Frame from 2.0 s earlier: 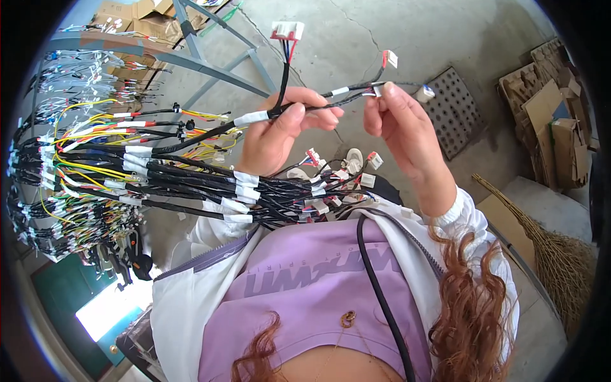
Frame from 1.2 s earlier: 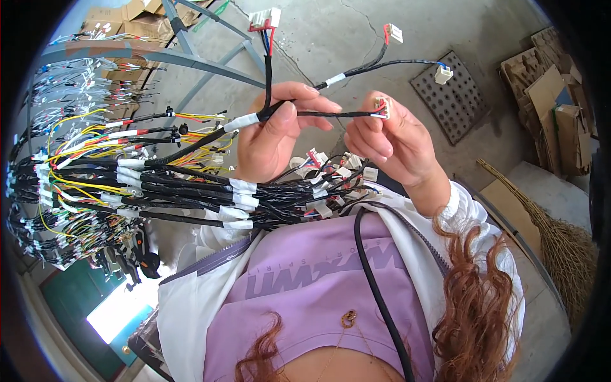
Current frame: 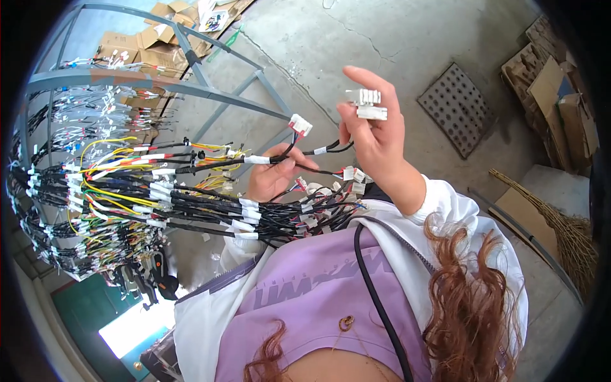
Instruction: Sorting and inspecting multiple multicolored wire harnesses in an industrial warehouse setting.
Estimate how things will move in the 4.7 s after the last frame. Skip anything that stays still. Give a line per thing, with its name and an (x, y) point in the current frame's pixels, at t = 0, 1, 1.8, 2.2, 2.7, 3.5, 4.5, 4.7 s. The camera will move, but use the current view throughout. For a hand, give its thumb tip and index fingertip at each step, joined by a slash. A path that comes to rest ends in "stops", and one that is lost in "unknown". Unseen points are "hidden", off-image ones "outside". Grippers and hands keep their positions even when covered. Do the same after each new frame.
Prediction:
black wire harness with white connectors: (256, 160) (254, 164) (234, 133) (202, 151) stops
black wire harness with white connectors: hidden hidden (253, 179) (255, 121) (246, 136) (243, 169) stops
bundle of black wire harnesses: (212, 208) (209, 211) (212, 198) (206, 209) (207, 214) (205, 218) stops
left hand: (289, 162)/(299, 156) (290, 170)/(301, 163) (261, 120)/(273, 138) (265, 144)/(275, 124) (243, 138)/(267, 124) (251, 178)/(277, 177) (265, 167)/(282, 166) (266, 168)/(281, 169)
right hand: (344, 105)/(351, 72) (313, 144)/(307, 118) (311, 148)/(320, 139) (296, 131)/(305, 132) (358, 138)/(343, 108) (324, 124)/(322, 143) (306, 175)/(305, 159) (309, 172)/(309, 156)

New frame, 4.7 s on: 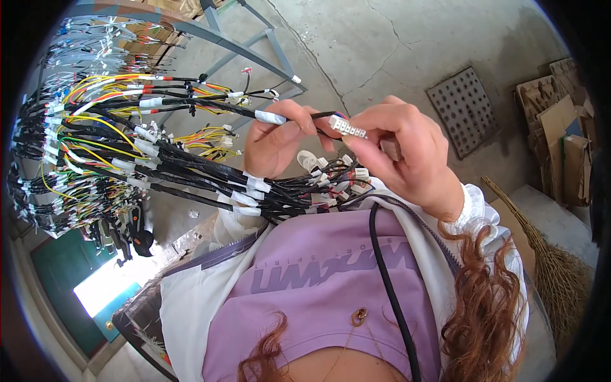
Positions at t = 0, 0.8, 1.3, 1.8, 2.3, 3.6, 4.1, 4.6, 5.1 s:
black wire harness with white connectors: (270, 118) (271, 118) (267, 120) (267, 124) (263, 117) (268, 115) (266, 77) (267, 101) (269, 100)
left hand: (292, 126)/(309, 131) (295, 123)/(313, 130) (293, 128)/(307, 134) (290, 134)/(303, 142) (279, 128)/(297, 132) (285, 123)/(301, 126) (266, 81)/(296, 65) (255, 90)/(279, 107) (257, 90)/(286, 99)
right hand: (352, 141)/(361, 123) (402, 80)/(399, 118) (407, 78)/(383, 105) (403, 81)/(359, 69) (409, 86)/(375, 78) (375, 137)/(361, 108) (369, 156)/(370, 144) (397, 78)/(391, 56) (376, 92)/(362, 64)

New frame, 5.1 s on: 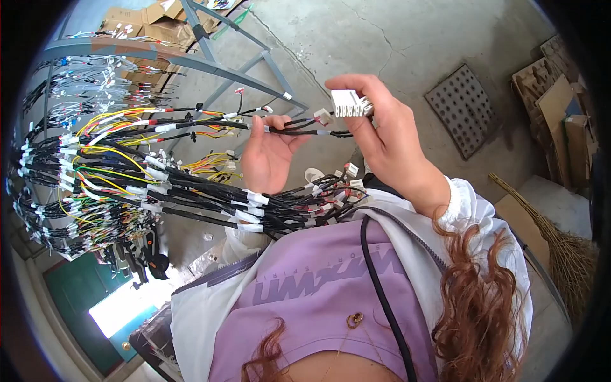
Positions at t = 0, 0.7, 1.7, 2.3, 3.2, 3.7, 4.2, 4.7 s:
black wire harness with white connectors: (260, 128) (251, 130) (256, 160) (262, 105) hidden hidden hidden hidden
black wire harness with white connectors: hidden hidden hidden (270, 180) (270, 136) (273, 156) (278, 167) (266, 137)
bundle of black wire harnesses: (212, 202) (212, 201) (212, 204) (216, 192) (218, 199) (216, 207) (221, 211) (223, 199)
left hand: (250, 118)/(277, 124) (263, 124)/(284, 108) (333, 146)/(326, 134) (286, 110)/(282, 101) (305, 131)/(336, 136) (319, 162)/(341, 175) (327, 175)/(341, 193) (301, 112)/(327, 139)
right hand: (351, 109)/(334, 85) (357, 119)/(349, 65) (344, 144)/(334, 105) (320, 187)/(319, 176) (367, 139)/(358, 138) (367, 140)/(354, 154) (379, 155)/(366, 164) (395, 157)/(387, 168)

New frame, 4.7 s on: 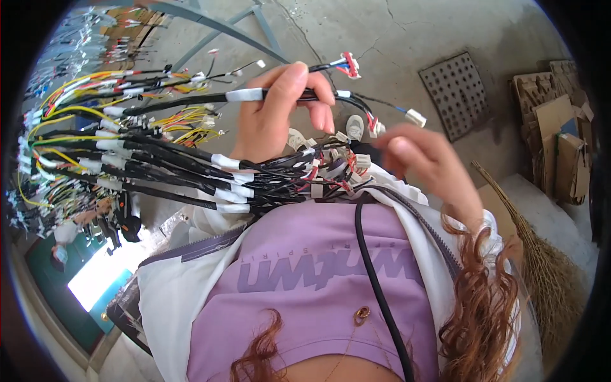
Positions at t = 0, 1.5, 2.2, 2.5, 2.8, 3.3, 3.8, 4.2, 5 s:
black wire harness with white connectors: (244, 95) (226, 102) (243, 113) (242, 115) (243, 112) (243, 113) (195, 72) hidden hidden
black wire harness with white connectors: hidden hidden hidden hidden hidden hidden (217, 140) (206, 138) (218, 97)
bundle of black wire harnesses: (186, 174) (183, 170) (173, 172) (174, 175) (175, 173) (176, 172) (176, 159) (169, 160) (160, 181)
left hand: (294, 68)/(322, 105) (253, 77)/(311, 92) (273, 106)/(301, 102) (277, 105)/(308, 114) (279, 101)/(308, 115) (281, 105)/(308, 122) (246, 67)/(263, 76) (235, 69)/(256, 69) (259, 88)/(301, 74)
right hand: (399, 137)/(385, 147) (388, 123)/(347, 98) (338, 72)/(349, 27) (310, 113)/(344, 37) (312, 111)/(342, 43) (353, 65)/(328, 59) (341, 91)/(348, 67) (287, 142)/(290, 129) (350, 58)/(315, 61)

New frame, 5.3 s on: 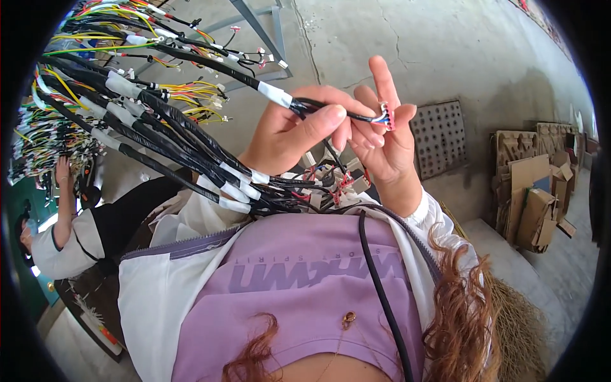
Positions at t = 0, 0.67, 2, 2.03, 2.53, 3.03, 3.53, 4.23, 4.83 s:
black wire harness with white connectors: (275, 95) (270, 96) (242, 73) (242, 72) (227, 79) (243, 84) (245, 88) (242, 92) (241, 95)
bundle of black wire harnesses: (186, 155) (187, 151) (197, 153) (197, 151) (183, 140) (180, 146) (182, 146) (183, 150) (180, 152)
left hand: (337, 106)/(365, 113) (344, 116)/(359, 116) (323, 62)/(336, 86) (323, 62)/(336, 84) (265, 66)/(304, 73) (284, 76)/(306, 110) (289, 89)/(305, 122) (288, 95)/(301, 129) (289, 98)/(297, 137)
right hand: (422, 106)/(369, 56) (411, 94)/(356, 56) (351, 170)/(345, 160) (352, 169)/(345, 158) (412, 98)/(399, 69) (403, 88)/(401, 55) (400, 89)/(394, 63) (399, 112)/(406, 75) (384, 105)/(390, 72)

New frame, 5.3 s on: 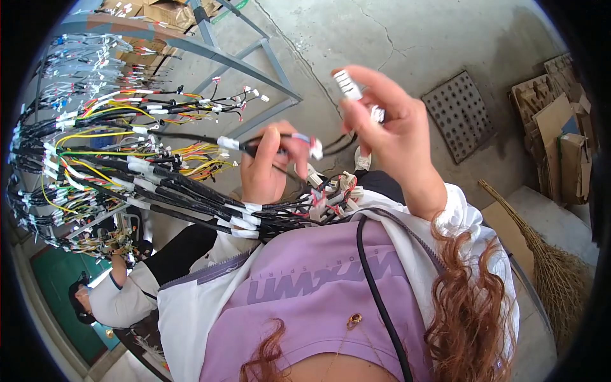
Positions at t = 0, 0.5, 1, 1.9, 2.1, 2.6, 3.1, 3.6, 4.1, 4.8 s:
black wire harness with white connectors: (228, 143) (242, 109) hidden hidden hidden hidden hidden hidden hidden hidden
black wire harness with white connectors: hidden (273, 178) (289, 142) (291, 111) (296, 111) (296, 117) (281, 126) (268, 140) stops
bundle of black wire harnesses: (199, 201) (205, 190) (205, 189) (209, 196) (210, 199) (207, 201) (201, 189) (207, 195) (212, 198) (219, 197)
left hand: (274, 128)/(296, 136) (280, 108)/(294, 114) (288, 122)/(299, 109) (323, 115)/(338, 114) (327, 116)/(340, 115) (333, 122)/(348, 120) (322, 121)/(342, 114) (309, 138)/(335, 127) (313, 143)/(341, 131) (315, 143)/(346, 132)
right hand: (348, 104)/(347, 75) (358, 104)/(354, 79) (345, 153)/(342, 150) (339, 168)/(334, 162) (345, 166)/(335, 158) (352, 173)/(339, 166) (371, 144)/(362, 124) (386, 131)/(382, 123) (374, 170)/(365, 159) (381, 189)/(372, 174)

